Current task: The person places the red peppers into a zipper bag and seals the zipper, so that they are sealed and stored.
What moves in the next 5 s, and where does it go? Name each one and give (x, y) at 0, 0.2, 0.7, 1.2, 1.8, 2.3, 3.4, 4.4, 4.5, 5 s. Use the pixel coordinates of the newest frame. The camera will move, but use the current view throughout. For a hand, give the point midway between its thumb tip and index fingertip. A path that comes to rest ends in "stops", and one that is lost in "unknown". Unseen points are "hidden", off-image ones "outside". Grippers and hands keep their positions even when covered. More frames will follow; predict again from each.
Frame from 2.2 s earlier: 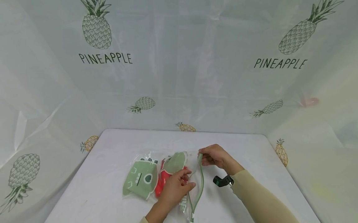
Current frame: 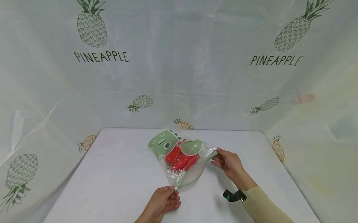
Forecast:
clear dinosaur-print zipper bag with red peppers: (181, 156) (182, 155) (187, 153) stops
left hand: (177, 193) (173, 186) (164, 174) (161, 183) (165, 188) (166, 188) (169, 186) stops
right hand: (218, 152) (221, 157) (220, 181) (218, 181) (219, 179) (220, 176) (176, 189) (168, 187) (168, 186) (170, 184)

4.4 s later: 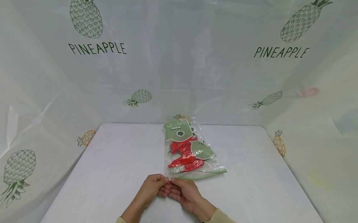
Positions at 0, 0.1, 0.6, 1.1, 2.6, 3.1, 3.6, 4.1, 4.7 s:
left hand: (170, 185) (170, 184) (169, 182) (169, 183) (167, 181) (166, 181) (166, 181) (164, 180) (162, 180)
right hand: (169, 183) (169, 182) (171, 181) (171, 181) (177, 180) (181, 180) (185, 180) (190, 180) (198, 179)

